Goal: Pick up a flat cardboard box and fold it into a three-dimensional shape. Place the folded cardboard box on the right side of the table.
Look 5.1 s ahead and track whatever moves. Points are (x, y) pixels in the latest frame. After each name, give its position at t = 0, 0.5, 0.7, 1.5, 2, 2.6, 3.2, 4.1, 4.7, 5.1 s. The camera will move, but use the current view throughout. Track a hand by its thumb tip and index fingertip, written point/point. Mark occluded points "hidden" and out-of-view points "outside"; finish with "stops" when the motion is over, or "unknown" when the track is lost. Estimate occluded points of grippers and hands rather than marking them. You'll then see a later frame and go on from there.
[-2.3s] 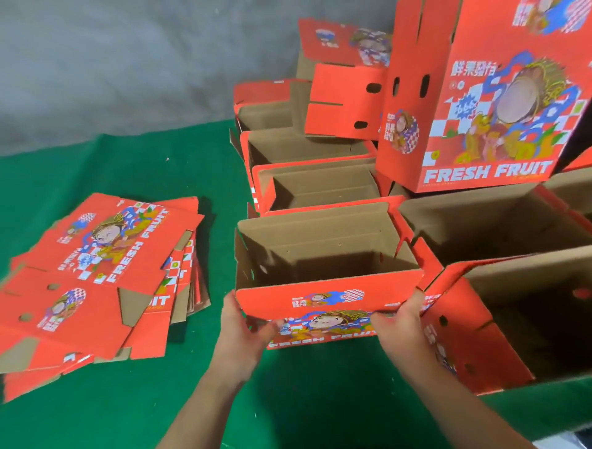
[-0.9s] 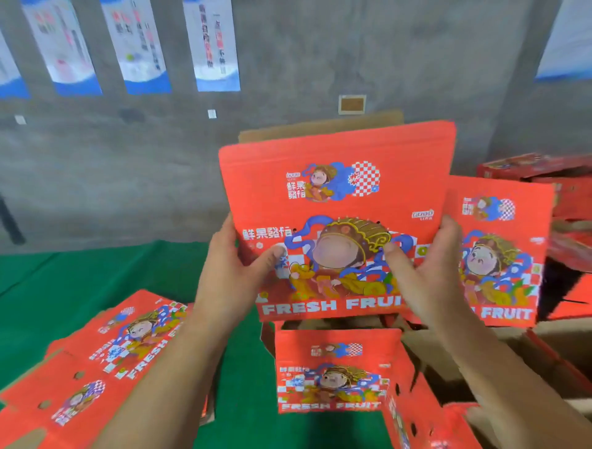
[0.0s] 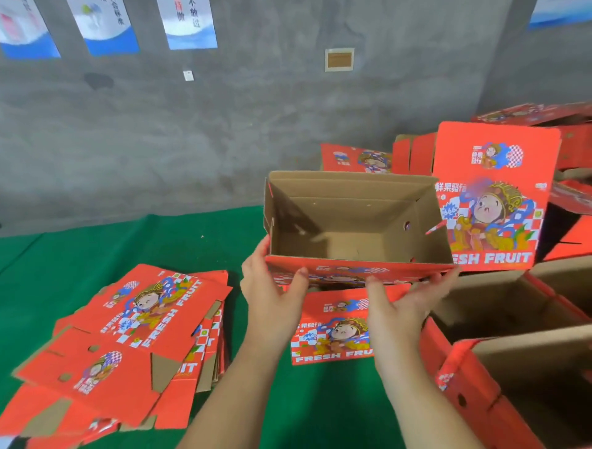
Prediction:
red fresh fruit cardboard box: (356, 236) (357, 231) (347, 231) (341, 229) (344, 242) (364, 245) (380, 241) stops
red fresh fruit cardboard box: (130, 335) (130, 335) (130, 335) (130, 335) (130, 335) (130, 335) (130, 335) (116, 335) (151, 335) (208, 322)
left hand: (302, 271)/(270, 238) (289, 241)/(285, 234) (283, 248)/(278, 248) (270, 189)/(268, 189) (296, 237)/(289, 227) (313, 277)/(301, 258) (171, 370)/(174, 363) (134, 420)/(147, 384) (178, 443)/(155, 381) (200, 398)/(162, 355)
right hand: (371, 279)/(446, 264) (407, 210)/(422, 221) (383, 223)/(412, 225) (409, 170)/(414, 198) (410, 195)/(414, 216) (340, 297)/(374, 277) (181, 388)/(169, 374) (135, 397)/(128, 400) (216, 382)/(202, 376) (302, 343)/(293, 321)

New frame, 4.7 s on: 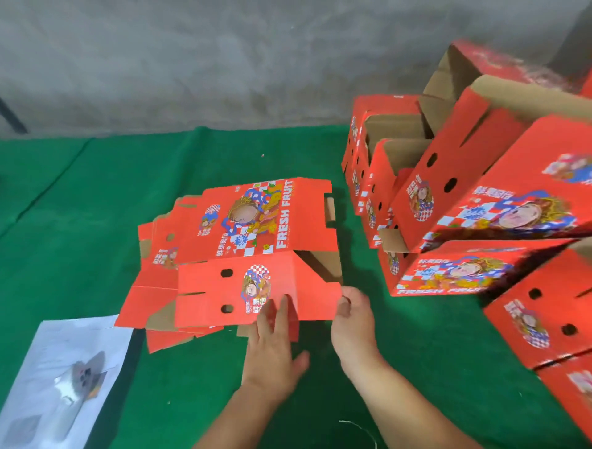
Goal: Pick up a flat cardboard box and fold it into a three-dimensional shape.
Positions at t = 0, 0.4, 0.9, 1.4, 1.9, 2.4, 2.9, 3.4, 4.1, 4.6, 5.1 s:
red fresh fruit cardboard box: (259, 248) (336, 242) (392, 285) (397, 284) (426, 294) (421, 295) (441, 308) (418, 303) (417, 311) (414, 302) (402, 305)
left hand: (309, 347)/(281, 292) (355, 313)/(303, 268) (322, 267)/(274, 247) (304, 254)/(283, 242) (398, 309)/(360, 259) (380, 315)/(375, 302) (390, 308)/(370, 270) (350, 292)/(321, 262) (365, 274)/(363, 262) (361, 259)/(355, 233) (364, 262)/(336, 228)
right hand: (344, 299)/(331, 292) (481, 272)/(462, 248) (588, 287)/(559, 270) (585, 254)/(589, 252) (541, 234)/(523, 218) (516, 260)/(492, 236) (559, 280)/(523, 263) (497, 303)/(515, 286) (516, 324)/(504, 277) (516, 265)/(483, 283) (418, 281)/(443, 240)

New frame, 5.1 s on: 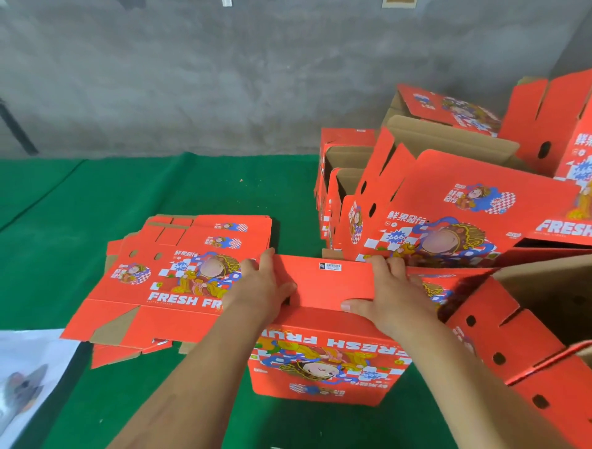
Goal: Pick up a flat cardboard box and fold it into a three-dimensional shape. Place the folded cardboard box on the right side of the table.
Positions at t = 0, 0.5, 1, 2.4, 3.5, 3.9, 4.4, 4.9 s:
red fresh fruit cardboard box: (328, 324) (334, 365) (334, 398) (555, 349) outside stops
red fresh fruit cardboard box: (166, 282) (166, 282) (166, 282) (166, 282) (166, 282) (166, 282) (174, 283) (198, 284)
left hand: (292, 281)/(270, 247) (271, 287)/(267, 302) (242, 319)/(246, 263) (419, 442)/(396, 331) (490, 314)/(503, 301) (333, 300)/(343, 291) (220, 301)/(224, 294) (201, 341)/(204, 294)
right hand: (340, 301)/(368, 262) (387, 296)/(409, 278) (412, 368)/(392, 356) outside (484, 335)/(514, 300) (336, 314)/(332, 286) (224, 306)/(238, 293) (266, 316)/(259, 311)

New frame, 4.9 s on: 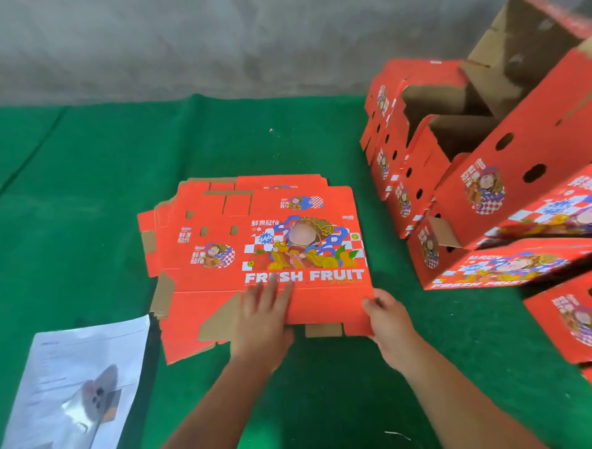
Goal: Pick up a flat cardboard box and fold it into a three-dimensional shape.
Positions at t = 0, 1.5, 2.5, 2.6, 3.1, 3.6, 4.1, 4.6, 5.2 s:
red fresh fruit cardboard box: (264, 262) (430, 182) (452, 262) (456, 268) (470, 283) (471, 277) (476, 295) (468, 294) (471, 301)
left hand: (291, 330)/(286, 278) (576, 295)/(554, 260) outside outside (507, 276)/(472, 243) (405, 246)/(400, 247) (444, 297)/(426, 281) (441, 284)/(391, 235) (416, 293)/(439, 285)
right hand: (366, 301)/(357, 295) (522, 329)/(530, 268) outside outside outside outside outside outside outside

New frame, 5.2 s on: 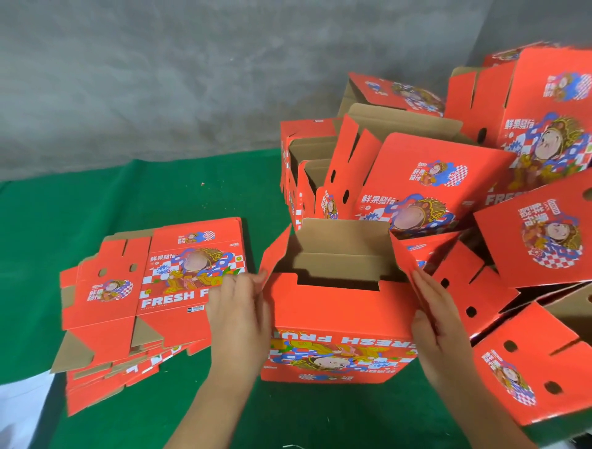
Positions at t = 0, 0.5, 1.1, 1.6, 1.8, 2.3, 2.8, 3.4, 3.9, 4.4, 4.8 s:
red fresh fruit cardboard box: (338, 305) (341, 306) (341, 311) (336, 313) (337, 321) (336, 335) (343, 347) (338, 338) (306, 341) (275, 185) (321, 128)
left hand: (256, 298)/(263, 288) (285, 257)/(287, 261) (293, 248)/(311, 244) (313, 263)/(300, 214) (293, 248)/(309, 245) (292, 262)/(305, 275) (325, 323)/(312, 282) (246, 274)/(275, 297) (198, 257)/(204, 229) (83, 200)/(53, 122) (180, 145)/(158, 96)
right hand: (417, 315)/(411, 274) (422, 319)/(413, 278) (425, 325)/(417, 281) (417, 333)/(398, 299) (416, 315)/(394, 302) (396, 263)/(383, 259) (372, 325)/(376, 278) (401, 265)/(388, 276) unknown

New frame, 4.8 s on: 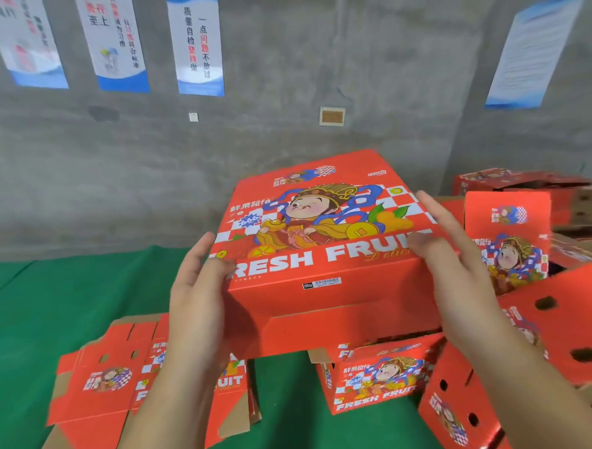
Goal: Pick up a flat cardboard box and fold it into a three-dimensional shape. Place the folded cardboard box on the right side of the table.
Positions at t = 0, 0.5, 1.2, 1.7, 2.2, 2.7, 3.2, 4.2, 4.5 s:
red fresh fruit cardboard box: (324, 255) (402, 215) (411, 200) stops
red fresh fruit cardboard box: (134, 384) (134, 384) (134, 384) (134, 384) (168, 361) (205, 347) (254, 344) (318, 384) (339, 430)
left hand: (228, 261)/(218, 229) (368, 235)/(375, 201) (314, 324)/(303, 298) (195, 440)/(207, 446) (216, 424)/(219, 405) (213, 433)/(190, 392) (258, 427)/(234, 384) outside outside
right hand: (418, 234)/(417, 189) (459, 207)/(479, 190) (318, 346)/(300, 307) (228, 428)/(236, 423) (244, 411)/(243, 413) (281, 369)/(280, 356) (337, 351)/(335, 329) (419, 381)/(404, 361) (444, 422)/(431, 387)

